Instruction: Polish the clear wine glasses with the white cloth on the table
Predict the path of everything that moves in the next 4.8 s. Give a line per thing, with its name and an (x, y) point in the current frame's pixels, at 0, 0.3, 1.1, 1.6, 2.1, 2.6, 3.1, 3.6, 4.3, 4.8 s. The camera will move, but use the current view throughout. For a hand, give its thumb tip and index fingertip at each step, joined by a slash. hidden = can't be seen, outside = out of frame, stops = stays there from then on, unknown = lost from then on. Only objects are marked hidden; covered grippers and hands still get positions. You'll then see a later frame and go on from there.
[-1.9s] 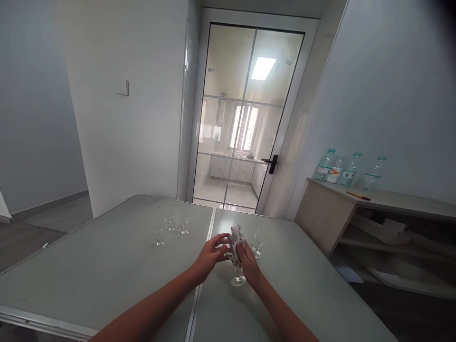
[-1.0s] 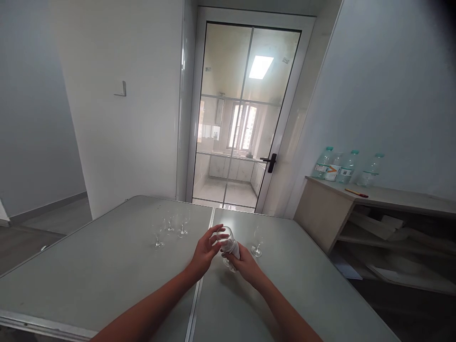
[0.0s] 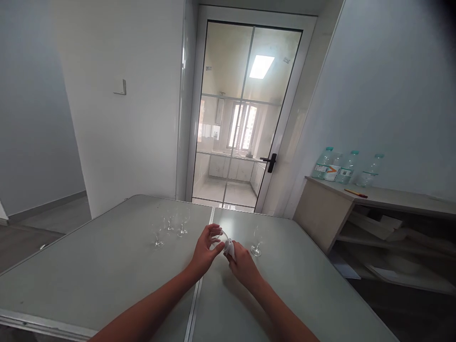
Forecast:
white cloth: (229, 249) (232, 267) (232, 258) (226, 249) (228, 253) (232, 249) (230, 252) (232, 251) (238, 247) (239, 248)
clear wine glass: (222, 245) (225, 254) (227, 246) (218, 242) (222, 246) (219, 245) (218, 245) (211, 241) (224, 253) (225, 254)
left hand: (223, 242)/(219, 228) (219, 240)/(220, 227) (222, 242)/(222, 224) (222, 240)/(216, 231) (224, 247)/(223, 232) (221, 242)/(216, 226) (221, 250)/(217, 229) (218, 247)/(210, 227) (229, 265)/(228, 242) (230, 267)/(230, 244)
right hand: (227, 254)/(227, 254) (228, 261)/(225, 267) (228, 256)/(226, 260) (225, 258)/(223, 248) (222, 263)/(221, 256) (226, 249)/(228, 256) (234, 241)/(225, 243) (235, 240)/(227, 244) (227, 254)/(228, 245) (227, 253)/(228, 251)

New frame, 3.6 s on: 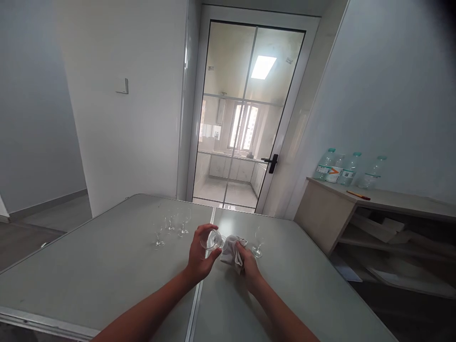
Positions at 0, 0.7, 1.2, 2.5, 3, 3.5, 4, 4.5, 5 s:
white cloth: (233, 252) (239, 247) (240, 249) (227, 271) (227, 271) (229, 269) (233, 260) (237, 258) (243, 253)
clear wine glass: (213, 241) (225, 253) (226, 255) (223, 251) (225, 251) (228, 248) (236, 242) (240, 241) (244, 238)
left hand: (220, 248)/(212, 228) (231, 266)/(230, 243) (232, 268)/(232, 245) (231, 253)/(224, 237) (232, 256)/(227, 233) (230, 251)/(226, 231) (223, 242)/(223, 232) stops
right hand: (237, 241)/(228, 244) (228, 255)/(229, 246) (228, 254)/(229, 251) (229, 281)/(222, 271) (229, 278)/(226, 275) (233, 277)/(223, 266) (239, 264)/(230, 254) (242, 259)/(234, 248) (245, 256)/(238, 245)

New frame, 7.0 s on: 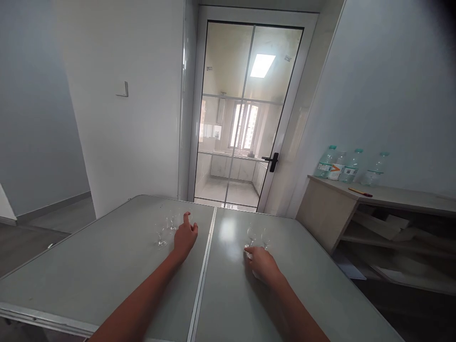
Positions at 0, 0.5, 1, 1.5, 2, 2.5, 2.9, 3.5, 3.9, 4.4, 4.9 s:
white cloth: (249, 256) (245, 254) (238, 257) (234, 244) (241, 256) (248, 249) (244, 250) (242, 242) (235, 252) stops
clear wine glass: (188, 220) (206, 228) (229, 244) (227, 243) (227, 236) (229, 239) (230, 240) (232, 242) (233, 252) stops
left hand: (196, 224)/(190, 214) (210, 229)/(207, 230) (227, 255)/(227, 244) (227, 249)/(227, 235) (218, 244)/(219, 231) (219, 246)/(221, 233) (218, 248)/(222, 234) (220, 251)/(224, 237) (222, 257)/(227, 245) (229, 253)/(224, 264) (232, 257)/(232, 250)
right hand: (253, 259)/(245, 255) (243, 251)/(241, 252) (229, 254)/(234, 253) (232, 250)/(235, 236) (249, 238)/(242, 226) (255, 234)/(250, 239) (255, 230)/(248, 234) (240, 253)/(237, 232) (239, 255)/(230, 238) (240, 253)/(234, 241) (247, 237)/(239, 233)

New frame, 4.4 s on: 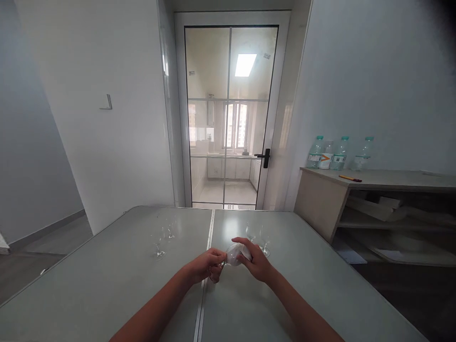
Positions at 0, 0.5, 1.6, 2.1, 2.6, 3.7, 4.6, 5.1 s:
white cloth: (239, 254) (237, 251) (237, 253) (238, 253) (234, 257) (238, 251) (257, 236) (246, 245)
clear wine glass: (231, 256) (232, 253) (232, 255) (233, 253) (229, 259) (233, 252) (232, 254) (240, 273)
left hand: (228, 256)/(224, 267) (231, 259)/(232, 252) (229, 255)/(221, 267) (228, 261)/(230, 248) (225, 257)/(216, 266) (230, 259)/(230, 250) (227, 255)/(234, 262) (230, 274)/(235, 281)
right hand: (238, 254)/(232, 243) (244, 237)/(236, 234) (243, 242)/(235, 237) (245, 234)/(239, 232) (238, 250)/(233, 240) (245, 236)/(239, 235) (271, 229)/(266, 218) (257, 232)/(253, 237)

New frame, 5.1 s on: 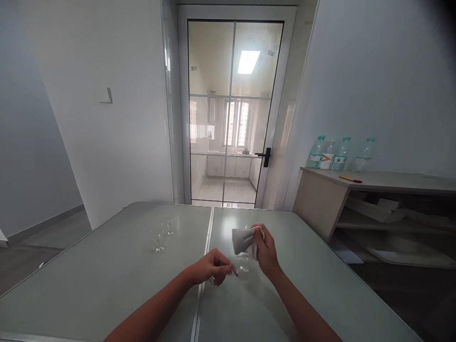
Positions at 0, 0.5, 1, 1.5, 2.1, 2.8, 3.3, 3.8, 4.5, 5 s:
white cloth: (245, 242) (234, 268) (235, 242) (238, 250) (229, 239) (241, 247) (237, 246) (244, 250) (228, 250) (228, 249)
clear wine glass: (239, 269) (239, 274) (231, 249) (233, 253) (226, 237) (236, 248) (234, 247) (239, 255) (223, 240) (222, 245)
left hand: (230, 270)/(234, 277) (228, 276)/(223, 281) (226, 247)/(228, 261) (235, 264)/(230, 269) (228, 244)/(228, 245) (231, 254)/(231, 265) (227, 254)/(226, 260) (231, 260)/(228, 264) (226, 245)/(218, 230) (224, 242)/(221, 233)
right hand: (257, 229)/(252, 234) (242, 253)/(238, 262) (245, 247)/(237, 246) (237, 245)/(232, 251) (231, 242)/(228, 232) (248, 235)/(235, 230) (234, 249)/(232, 233) (241, 236)/(237, 243) (226, 247)/(231, 241) (226, 254)/(231, 244)

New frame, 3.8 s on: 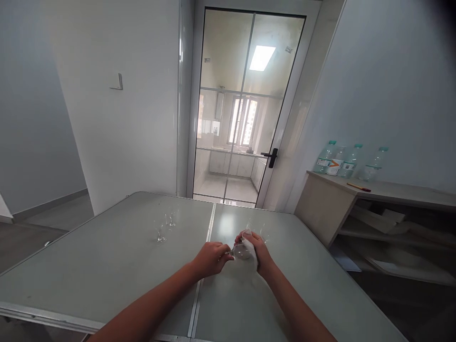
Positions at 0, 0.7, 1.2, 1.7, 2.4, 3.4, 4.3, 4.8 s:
white cloth: (246, 248) (230, 246) (229, 245) (230, 244) (237, 259) (235, 257) (230, 246) (247, 239)
clear wine glass: (239, 252) (225, 236) (223, 241) (226, 239) (228, 243) (227, 241) (226, 238) (220, 235)
left hand: (231, 257)/(228, 260) (228, 241)/(220, 226) (227, 238)/(223, 229) (229, 242)/(226, 229) (223, 238)/(227, 229) (222, 237)/(225, 226) (223, 238)/(223, 224) (221, 236)/(215, 222)
right hand: (243, 234)/(239, 241) (228, 243)/(233, 238) (227, 250)/(232, 240) (228, 251)/(230, 240) (229, 253)/(225, 245) (231, 244)/(224, 245) (225, 248)/(224, 248) (251, 232)/(246, 222)

